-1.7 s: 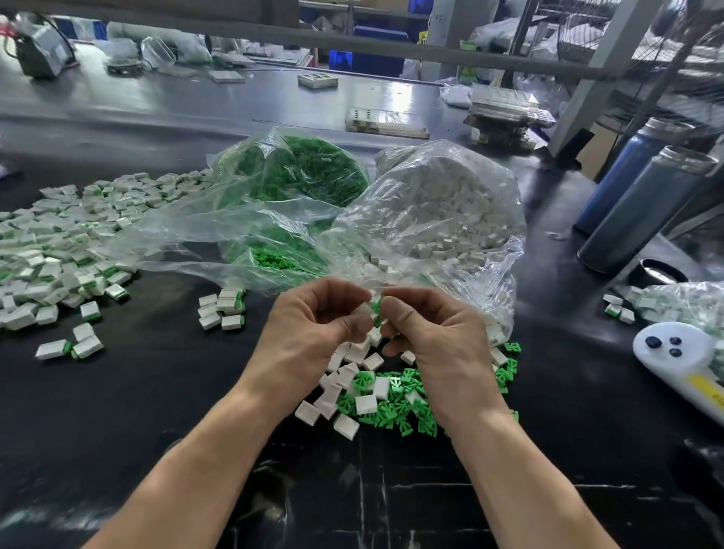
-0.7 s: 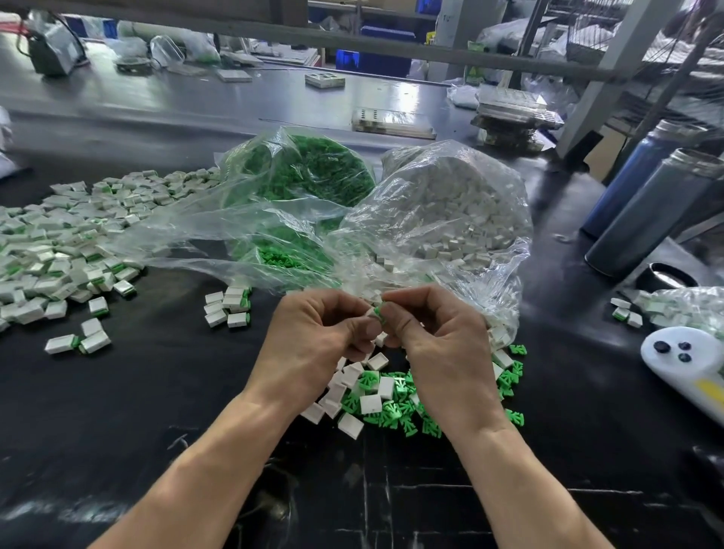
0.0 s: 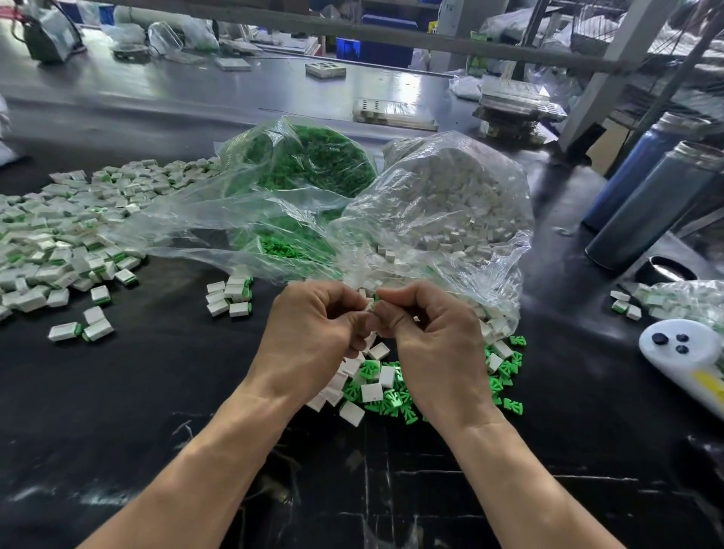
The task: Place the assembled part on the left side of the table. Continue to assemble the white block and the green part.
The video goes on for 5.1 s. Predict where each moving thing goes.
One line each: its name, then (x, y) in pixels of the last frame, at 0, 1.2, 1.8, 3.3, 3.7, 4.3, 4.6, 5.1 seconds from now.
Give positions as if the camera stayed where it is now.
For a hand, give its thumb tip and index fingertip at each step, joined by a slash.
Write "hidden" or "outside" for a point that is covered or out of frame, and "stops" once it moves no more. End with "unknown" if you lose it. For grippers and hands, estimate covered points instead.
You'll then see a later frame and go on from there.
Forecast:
white plastic block: (368, 306) (399, 309) (399, 308) (391, 298) (402, 297) (393, 297) (382, 291) (356, 269)
green plastic clip: (374, 301) (408, 304) (409, 304) (401, 294) (411, 294) (403, 294) (393, 290) (431, 274)
left hand: (370, 316)/(374, 319) (406, 319)/(403, 312) (412, 318)/(407, 316) (395, 307)/(394, 298) (410, 306)/(410, 300) (402, 305)/(400, 297) (387, 299)/(390, 290) (358, 277)/(358, 259)
right hand: (378, 308)/(375, 299) (419, 275)/(375, 314) (420, 280)/(375, 307) (418, 264)/(373, 335) (419, 275)/(365, 289) (417, 267)/(369, 324) (406, 264)/(398, 317) (440, 274)/(430, 293)

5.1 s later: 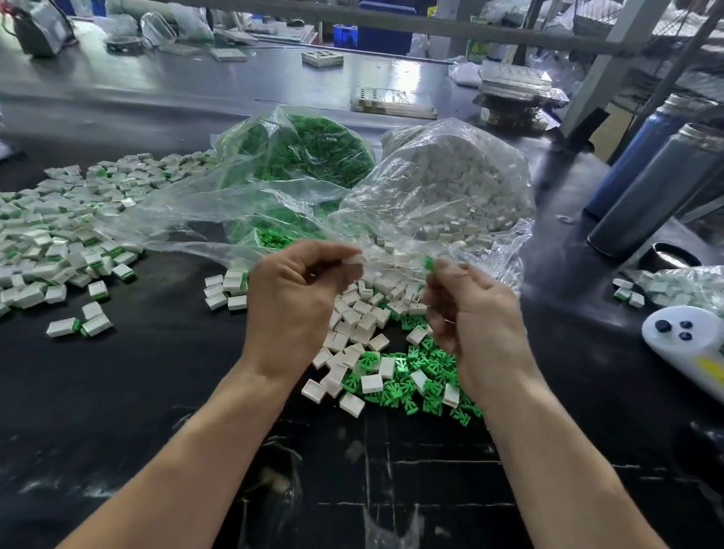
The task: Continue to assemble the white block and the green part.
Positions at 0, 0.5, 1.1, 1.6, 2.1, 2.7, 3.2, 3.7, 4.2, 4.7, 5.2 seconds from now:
white plastic block: (354, 259) (375, 274) (373, 286) (375, 285) (374, 298) (393, 287) (408, 298) (403, 293) (407, 291) (402, 290) (376, 283)
green plastic clip: (430, 264) (388, 272) (383, 288) (381, 285) (392, 286) (406, 286) (417, 295) (410, 290) (412, 287) (407, 288) (381, 281)
left hand: (356, 268)/(356, 250) (369, 282)/(377, 265) (366, 286)/(375, 277) (372, 287)/(373, 280) (367, 300)/(376, 295) (390, 289)/(391, 282) (406, 302)/(414, 298) (405, 300)/(410, 295) (412, 296)/(414, 294) (406, 295)/(408, 293) (381, 290)/(383, 277)
right hand: (440, 264)/(430, 282) (394, 274)/(392, 283) (387, 291)/(388, 303) (387, 290)/(387, 290) (380, 303)/(383, 304) (430, 249)/(379, 313) (424, 261)/(367, 293) (416, 268)/(369, 284) (421, 273)/(370, 287) (418, 263)/(365, 286) (386, 284)/(384, 279)

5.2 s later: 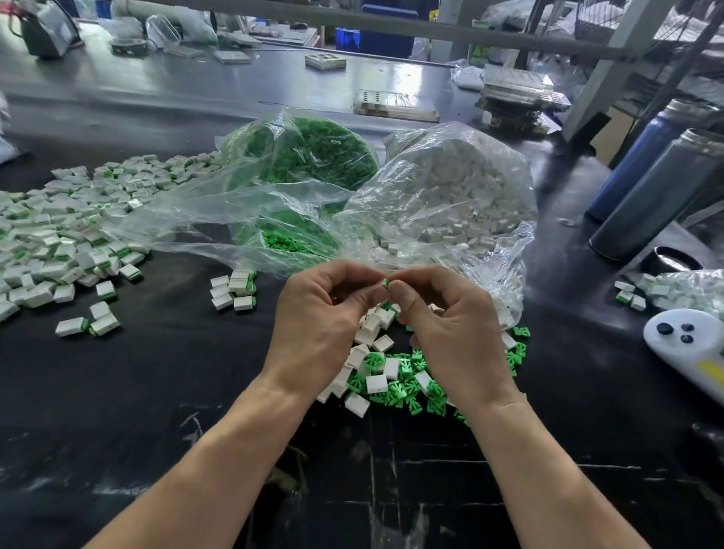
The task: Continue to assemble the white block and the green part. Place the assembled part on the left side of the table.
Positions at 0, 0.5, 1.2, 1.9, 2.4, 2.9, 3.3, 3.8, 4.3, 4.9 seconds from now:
white plastic block: (381, 284) (382, 295) (381, 284) (382, 294) (386, 304) hidden hidden hidden hidden hidden
green plastic clip: (387, 283) (385, 298) (383, 287) (384, 296) (389, 305) hidden hidden hidden hidden hidden
white plastic block: hidden hidden hidden hidden hidden (342, 361) (342, 361) (347, 360) (354, 333) (378, 299)
green plastic clip: (374, 362) (374, 362) (374, 362) (374, 362) (374, 362) (374, 362) (374, 362) (373, 358) (391, 311) (393, 292)
left hand: (387, 291)/(388, 278) (375, 302)/(385, 288) (372, 296)/(380, 280) (374, 303)/(383, 287) (378, 314)/(390, 295) (303, 283)/(307, 281) (255, 283)/(255, 276) (360, 370)/(346, 353) (365, 346)/(360, 323) (386, 315)/(378, 290)
right hand: (392, 286)/(390, 281) (389, 298)/(390, 293) (383, 298)/(391, 286) (385, 306)/(392, 293) (391, 317)/(397, 307) (403, 293)/(409, 299) (402, 299)/(405, 306) (356, 367)/(373, 352) (392, 308)/(389, 308) (404, 287)/(394, 283)

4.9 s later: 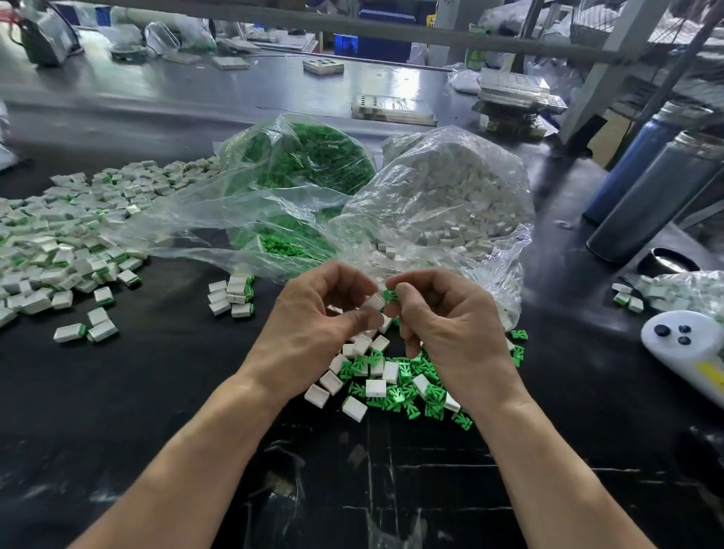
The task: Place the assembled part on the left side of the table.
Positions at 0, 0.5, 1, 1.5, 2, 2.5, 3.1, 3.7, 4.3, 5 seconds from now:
white plastic block: (374, 303) (375, 303) (374, 295) (371, 292) (372, 298) (384, 287) (410, 300) (410, 301) (403, 300) (377, 285)
green plastic clip: (389, 297) (387, 296) (383, 292) (382, 290) (381, 299) (395, 287) (420, 297) (419, 298) (403, 291) (385, 284)
left hand: (383, 319)/(375, 294) (387, 316)/(380, 296) (382, 304)/(376, 298) (378, 302)/(377, 292) (371, 310)/(375, 295) (391, 293)/(389, 284) (416, 309)/(413, 299) (416, 308)/(417, 303) (412, 305)/(413, 303) (388, 293)/(384, 285)
right hand: (400, 291)/(391, 287) (395, 291)/(386, 286) (393, 292)/(383, 282) (388, 299)/(389, 290) (384, 305)/(382, 299) (425, 261)/(376, 298) (422, 267)/(380, 295) (423, 276)/(379, 278) (421, 276)/(371, 276) (391, 291)/(387, 284)

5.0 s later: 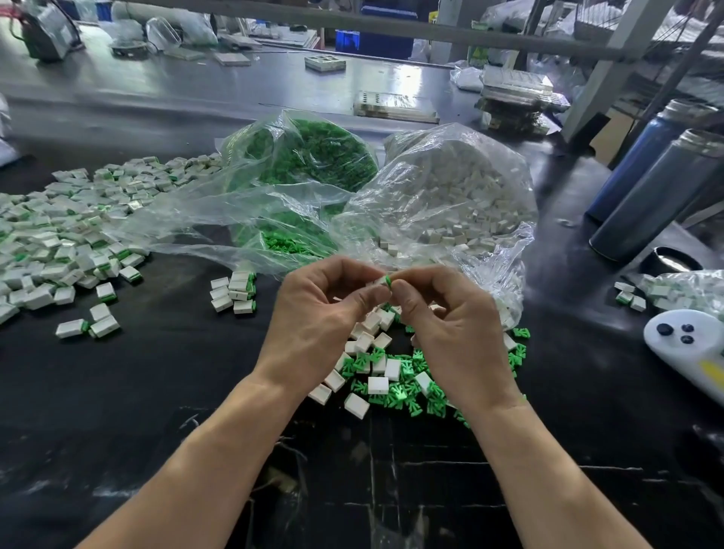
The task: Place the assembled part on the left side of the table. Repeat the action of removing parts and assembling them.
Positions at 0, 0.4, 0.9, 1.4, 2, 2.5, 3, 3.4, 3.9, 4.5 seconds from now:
white plastic block: (380, 282) (378, 299) (360, 295) (320, 290) (275, 284) stops
green plastic clip: (388, 281) (380, 289) (370, 297) hidden hidden hidden hidden hidden hidden hidden
white plastic block: hidden hidden (364, 342) (364, 342) (364, 327) (364, 314) (376, 297) stops
green plastic clip: (378, 354) (378, 354) (378, 354) (378, 354) (388, 324) (396, 299) (392, 289) (389, 294) stops
left hand: (391, 290)/(387, 282) (377, 308)/(385, 295) (360, 305)/(365, 292) (258, 283)/(256, 282) (383, 336)/(365, 332) (380, 322)/(370, 308) (384, 306)/(379, 289) (383, 301)/(381, 284) (376, 303)/(381, 295) (375, 304)/(380, 292)
right hand: (394, 288)/(390, 281) (387, 304)/(387, 296) (394, 300)/(393, 294) (375, 337)/(384, 337) (375, 335)/(389, 334) (401, 298)/(401, 289) (400, 292)/(399, 284) (394, 299)/(393, 289) (393, 302)/(393, 296) (390, 304)/(386, 298)

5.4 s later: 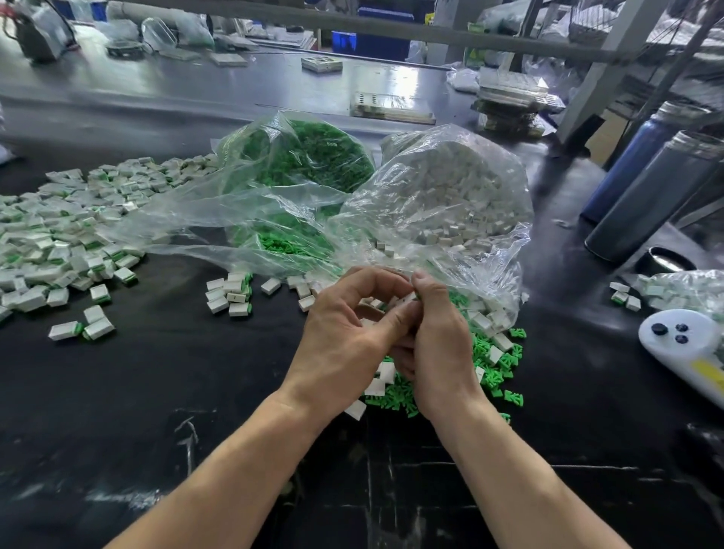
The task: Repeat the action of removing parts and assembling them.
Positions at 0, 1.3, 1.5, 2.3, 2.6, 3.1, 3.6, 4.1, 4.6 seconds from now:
white plastic block: (408, 299) (380, 282) hidden hidden hidden hidden hidden hidden hidden
green plastic clip: (416, 294) (389, 282) hidden hidden hidden hidden hidden hidden hidden
white plastic block: (307, 302) (307, 302) (307, 302) (307, 302) (307, 302) (311, 300) (349, 287) (368, 288) (369, 291)
green plastic clip: (359, 364) (359, 364) (359, 364) (359, 364) (359, 364) (357, 359) (390, 292) (381, 286) (379, 291)
left hand: (416, 305)/(413, 299) (389, 290)/(383, 284) (317, 306)/(312, 304) (261, 286)/(266, 278) (323, 301)/(305, 298) (319, 297)/(301, 299) (359, 296)/(338, 284) (372, 299)/(369, 279) (376, 297)/(374, 282)
right hand: (413, 267)/(379, 297) (429, 262)/(398, 297) (418, 274)/(396, 304) (404, 286)/(395, 318) (379, 326)/(380, 328) (341, 357)/(344, 345) (400, 282)/(395, 283) (391, 289)/(389, 280) (389, 296)/(384, 288)

